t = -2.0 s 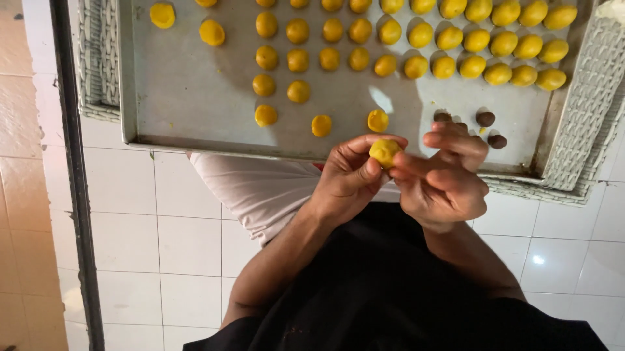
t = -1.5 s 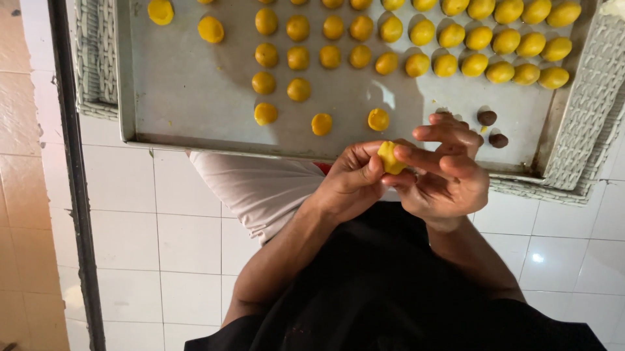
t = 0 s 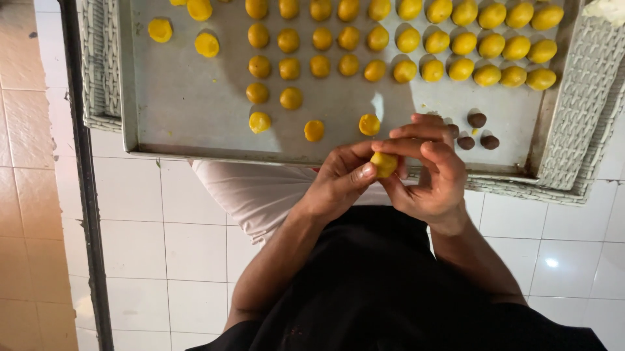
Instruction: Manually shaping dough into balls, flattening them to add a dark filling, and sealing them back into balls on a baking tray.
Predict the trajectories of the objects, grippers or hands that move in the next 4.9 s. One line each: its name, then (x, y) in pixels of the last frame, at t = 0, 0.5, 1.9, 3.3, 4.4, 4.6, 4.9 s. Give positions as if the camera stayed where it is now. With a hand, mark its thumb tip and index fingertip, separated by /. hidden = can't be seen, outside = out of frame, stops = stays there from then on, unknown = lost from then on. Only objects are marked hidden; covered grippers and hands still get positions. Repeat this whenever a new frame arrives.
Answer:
yellow dough ball: (384, 164) (390, 171) (330, 187) (374, 151) hidden hidden hidden
left hand: (380, 167)/(398, 149) (383, 176)/(387, 163) (325, 198)/(326, 165) (366, 150)/(365, 132) (193, 108)/(261, 18) (279, 155)/(259, 77) (201, 114)/(276, 35)
right hand: (364, 164)/(423, 138) (375, 194)/(434, 146) (320, 212)/(368, 177) (418, 167)/(398, 100) (282, 232)/(245, 148) (286, 180)/(250, 87) (276, 236)/(228, 144)

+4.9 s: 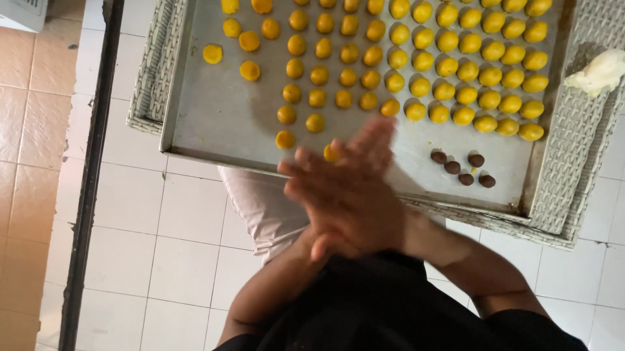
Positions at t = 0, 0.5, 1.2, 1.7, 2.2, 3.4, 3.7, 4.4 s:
left hand: (266, 154)/(329, 106) (267, 157)/(335, 121) (310, 147)/(359, 130) (262, 141)/(321, 111) (250, 140)/(314, 95) (300, 243)/(286, 174) (286, 247)/(275, 185) (273, 191)/(290, 147)
right hand: (310, 258)/(284, 179) (324, 216)/(315, 147) (322, 217)/(309, 154) (317, 211)/(301, 136) (294, 255)/(263, 174) (300, 270)/(274, 194) (294, 286)/(267, 212) (305, 250)/(286, 183)

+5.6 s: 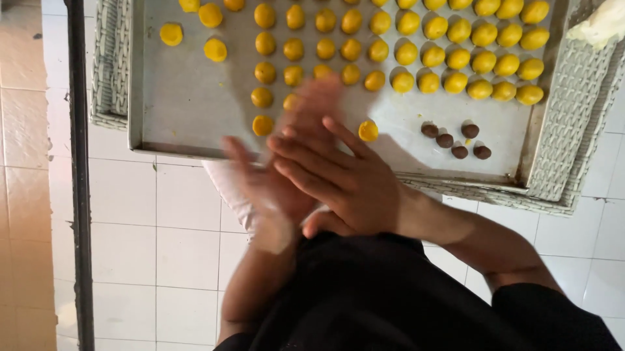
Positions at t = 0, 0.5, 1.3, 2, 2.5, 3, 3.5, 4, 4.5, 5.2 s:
left hand: (224, 139)/(300, 91) (219, 128)/(299, 74) (236, 131)/(303, 72) (224, 126)/(295, 65) (266, 168)/(320, 110) (229, 127)/(273, 88) (219, 128)/(290, 88) (241, 155)/(270, 97) (236, 158)/(278, 101) (237, 132)/(317, 87)
right hand: (299, 244)/(272, 171) (296, 257)/(265, 191) (285, 249)/(250, 169) (295, 259)/(263, 187) (289, 270)/(249, 195) (290, 234)/(263, 153) (287, 267)/(248, 189) (296, 244)/(261, 162) (290, 279)/(253, 199) (288, 255)/(253, 176)

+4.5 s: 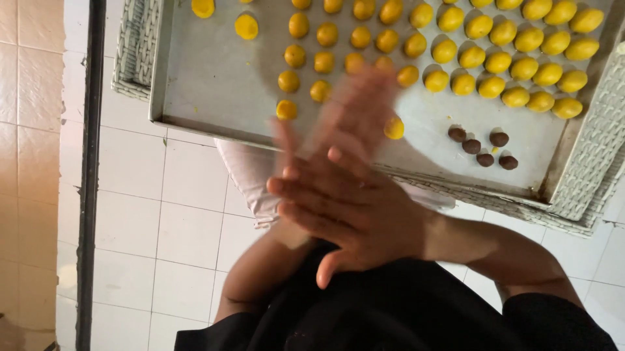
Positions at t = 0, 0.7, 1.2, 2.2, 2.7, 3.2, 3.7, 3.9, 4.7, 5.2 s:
yellow dough ball: hidden hidden hidden hidden (339, 152) (365, 165) (371, 152) (381, 126) (356, 96) (356, 96)
left hand: (270, 147)/(320, 95) (281, 120)/(367, 86) (239, 113)/(328, 54) (256, 102)/(344, 49) (299, 105)/(362, 90) (289, 149)/(336, 100) (303, 147)/(327, 111) (277, 141)/(300, 105) (277, 139)/(292, 104) (275, 141)/(290, 105)
right hand: (311, 274)/(285, 190) (311, 251)/(290, 166) (326, 247)/(311, 164) (321, 234)/(309, 151) (484, 167)/(474, 82) (407, 136)/(354, 132) (422, 144)/(372, 118) (421, 122)/(388, 94) (380, 117)/(385, 71) (380, 121)/(374, 83)

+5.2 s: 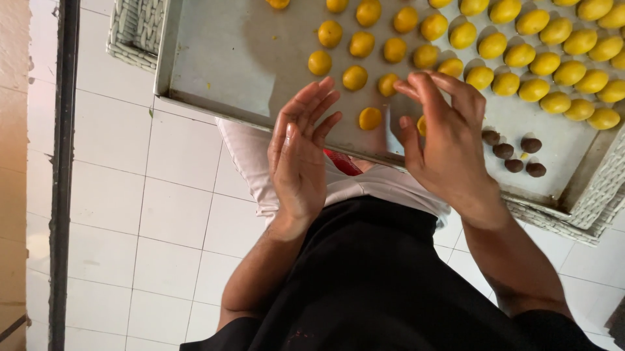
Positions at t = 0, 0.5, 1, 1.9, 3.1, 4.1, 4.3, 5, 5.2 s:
flat yellow dough piece: (423, 126) (423, 126) (423, 126) (423, 126) (436, 132) (402, 151) (404, 148) (400, 147) (383, 143)
flat yellow dough piece: (370, 118) (370, 118) (370, 118) (370, 118) (370, 118) (370, 118) (370, 118) (374, 127) (357, 122)
flat yellow dough piece: (321, 93) (321, 93) (321, 93) (321, 93) (339, 105) (333, 112) (332, 111) (321, 112) (321, 112)
left hand: (297, 127)/(315, 89) (298, 129)/(315, 90) (355, 130)/(344, 88) (373, 134)/(361, 96) (327, 113)/(321, 98) (319, 119)/(321, 102) (321, 118)/(321, 100) (371, 134)/(371, 116) (362, 129)/(357, 116)
right hand: (407, 116)/(409, 74) (408, 112)/(409, 75) (405, 115)/(404, 80) (406, 115)/(405, 77) (441, 141)/(437, 113) (402, 155)/(395, 134) (403, 152)/(399, 128) (396, 151)/(396, 127) (380, 145)/(379, 128)

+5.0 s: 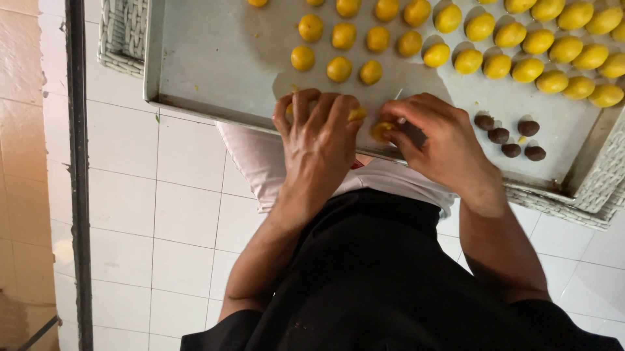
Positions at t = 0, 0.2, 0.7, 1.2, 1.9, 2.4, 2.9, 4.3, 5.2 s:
flat yellow dough piece: (383, 132) (363, 129) (355, 130) (356, 132) (369, 128) (369, 127) (338, 163) (339, 180) (338, 183)
flat yellow dough piece: (356, 113) (335, 109) (329, 115) (340, 122) (365, 127) (365, 126) (338, 162) (340, 179) (340, 182)
left hand: (356, 121)/(353, 102) (343, 116)/(335, 103) (335, 118)/(328, 110) (347, 128)/(337, 117) (368, 135)/(363, 124) (368, 138)/(362, 120) (283, 112)/(365, 70) (286, 136)/(399, 125) (275, 145)/(403, 136)
right hand: (384, 136)/(380, 111) (367, 131)/(363, 113) (364, 118)/(356, 104) (364, 121)/(360, 108) (367, 135)/(373, 122) (363, 140)/(372, 118) (342, 169)/(341, 150) (346, 184)/(338, 151) (342, 184)/(343, 140)

